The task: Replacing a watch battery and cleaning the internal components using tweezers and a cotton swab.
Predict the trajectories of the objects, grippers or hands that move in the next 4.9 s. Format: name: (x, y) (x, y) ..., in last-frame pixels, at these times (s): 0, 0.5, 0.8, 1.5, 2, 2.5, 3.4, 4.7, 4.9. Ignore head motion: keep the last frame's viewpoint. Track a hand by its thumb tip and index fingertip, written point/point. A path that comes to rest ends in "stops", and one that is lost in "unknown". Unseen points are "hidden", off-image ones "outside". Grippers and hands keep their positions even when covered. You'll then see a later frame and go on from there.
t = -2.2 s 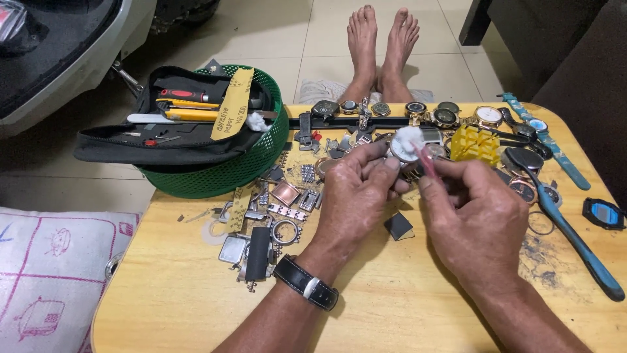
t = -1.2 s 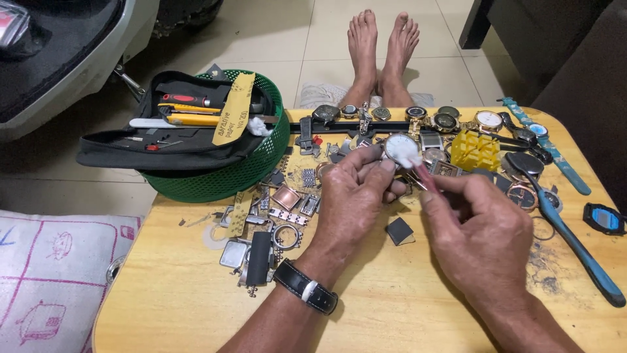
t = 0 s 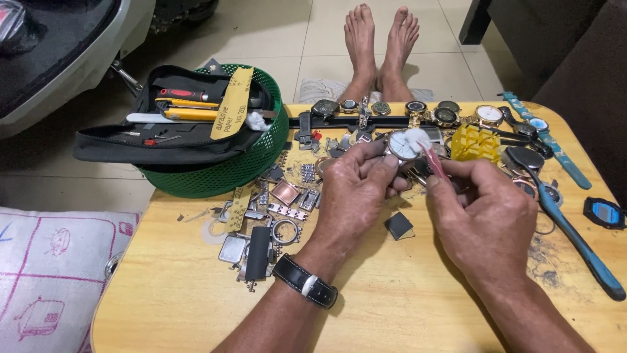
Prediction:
reddish metal tweezers: (434, 163) (423, 168) (430, 163) (433, 164) (422, 179) (420, 178) (422, 174) (426, 179) (423, 181)
white cotton wad: (417, 140) (406, 144) (412, 137) (417, 137) (402, 150) (399, 151) (403, 148) (400, 156) (401, 155)
left hand: (393, 166)/(389, 146) (392, 162)/(393, 143) (395, 165)/(392, 145) (396, 165)/(392, 144) (388, 152)/(392, 146) (387, 154)/(387, 147) (389, 166)/(384, 141) (387, 155)/(389, 148) (388, 157)/(389, 150)
right hand: (437, 183)/(443, 170) (426, 184)/(433, 176) (433, 180)/(438, 170) (436, 179)/(441, 169) (423, 191)/(426, 176) (427, 194)/(430, 179) (431, 192)/(431, 180) (431, 196)/(434, 179) (430, 196)/(430, 183)

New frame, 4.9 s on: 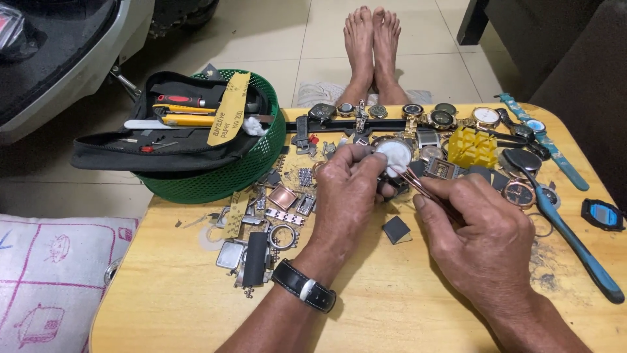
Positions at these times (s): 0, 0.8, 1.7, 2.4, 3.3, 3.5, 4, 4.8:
reddish metal tweezers: (418, 185) (417, 181) (424, 178) (429, 171) (420, 178) (433, 169) (418, 176) (435, 170)
white cotton wad: (396, 160) (400, 157) (405, 154) (410, 148) (404, 152) (417, 145) (402, 153) (420, 146)
left hand: (383, 162)/(384, 155) (388, 160)/(386, 149) (390, 176)/(384, 150) (397, 178)/(392, 153) (395, 175)/(387, 151) (395, 178)/(391, 154) (395, 177)/(389, 151) (393, 173)/(388, 150)
right hand: (425, 201)/(424, 187) (426, 198)/(424, 186) (432, 195)/(433, 180) (433, 189)/(434, 174) (426, 196)/(426, 182) (437, 185)/(441, 175) (425, 193)/(426, 179) (441, 186)/(444, 176)

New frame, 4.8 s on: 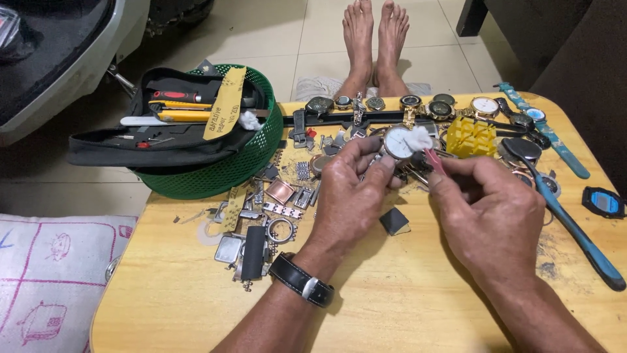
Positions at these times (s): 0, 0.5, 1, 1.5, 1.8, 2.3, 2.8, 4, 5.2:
reddish metal tweezers: (434, 162) (422, 173) (421, 176) (417, 172) (413, 177) (416, 175) (414, 168) (423, 168) (422, 169)
white cotton wad: (418, 138) (397, 149) (398, 151) (399, 146) (389, 153) (395, 153) (393, 146) (403, 144) (403, 146)
left hand: (391, 166)/(386, 142) (384, 154)/(381, 148) (385, 156)/(386, 151) (391, 159)/(387, 144) (378, 153)/(374, 140) (385, 154)/(384, 143) (388, 170)/(385, 137) stops
right hand: (440, 179)/(443, 168) (426, 190)/(428, 170) (427, 189)/(425, 174) (427, 192)/(425, 179) (421, 193)/(422, 177) (424, 192)/(425, 176) (421, 185)/(421, 172) (430, 187)/(432, 173) (429, 189)/(432, 175)

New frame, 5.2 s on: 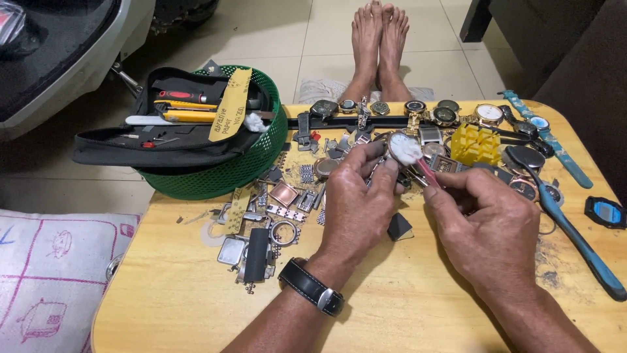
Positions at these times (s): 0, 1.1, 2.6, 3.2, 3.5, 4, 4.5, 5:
left hand: (395, 171)/(390, 146) (391, 155)/(389, 152) (387, 159)/(384, 150) (389, 156)/(391, 153) (391, 164)/(388, 144) (389, 156)/(382, 150) (388, 156)/(386, 155) (397, 170)/(394, 142)

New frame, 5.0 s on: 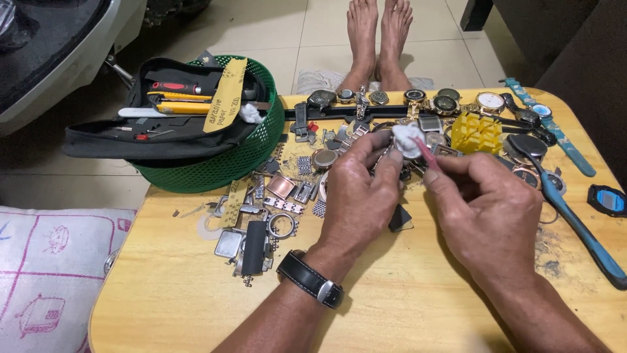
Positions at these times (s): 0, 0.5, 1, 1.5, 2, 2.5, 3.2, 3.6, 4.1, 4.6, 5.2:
white-dial wristwatch with metal band: (407, 143) (398, 137) (398, 134) (406, 143) (406, 143) (406, 140) (400, 142) (403, 140) (400, 138) (397, 136) (402, 139)
reddish metal tweezers: (428, 157) (431, 157) (421, 163) (429, 153) (430, 153) (432, 155) (422, 166) (424, 158) (413, 160) (428, 154) (431, 156)
white cotton wad: (408, 136) (412, 137) (401, 141) (407, 131) (410, 131) (415, 132) (404, 146) (406, 140) (394, 139) (410, 136) (413, 138)
left hand: (397, 161)/(394, 133) (391, 157)/(384, 132) (388, 156)/(385, 134) (397, 162)/(390, 134) (398, 161)/(391, 135) (394, 161)/(390, 133) (391, 148)/(387, 140) (392, 160)/(386, 131) (387, 159)/(383, 133) (387, 155)/(382, 132) (390, 159)/(388, 135)
right hand: (434, 176)/(435, 165) (439, 180)/(438, 167) (429, 185)/(430, 176) (431, 173)/(435, 162) (435, 175)/(438, 164) (437, 176)/(440, 166) (431, 187)/(433, 171) (431, 180)/(435, 169) (422, 181)/(423, 171) (432, 179)/(438, 166) (434, 180)/(441, 169)

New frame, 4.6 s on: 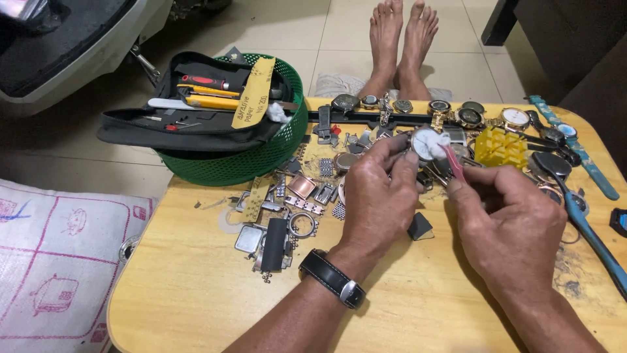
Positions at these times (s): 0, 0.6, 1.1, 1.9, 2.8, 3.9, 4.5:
white-dial wristwatch with metal band: (425, 143) (430, 147) (435, 153) (429, 145) (428, 146) (426, 147) (432, 144)
reddish metal tweezers: (455, 164) (457, 166) (458, 164) (451, 178) (445, 169) (446, 184) (454, 169)
white cotton wad: (437, 144) (440, 147) (440, 141) (432, 152) (428, 148) (428, 155) (435, 146)
left hand: (413, 162)/(409, 138) (416, 166)/(415, 142) (421, 170)/(420, 143) (417, 166)/(416, 140) (417, 167)/(416, 142) (420, 154)/(409, 144) (421, 174)/(415, 135)
right hand: (457, 188)/(464, 176) (459, 190)/(467, 179) (458, 189)/(464, 178) (457, 205)/(462, 190) (450, 194)/(455, 182) (449, 205)/(453, 185) (459, 188)/(462, 179)

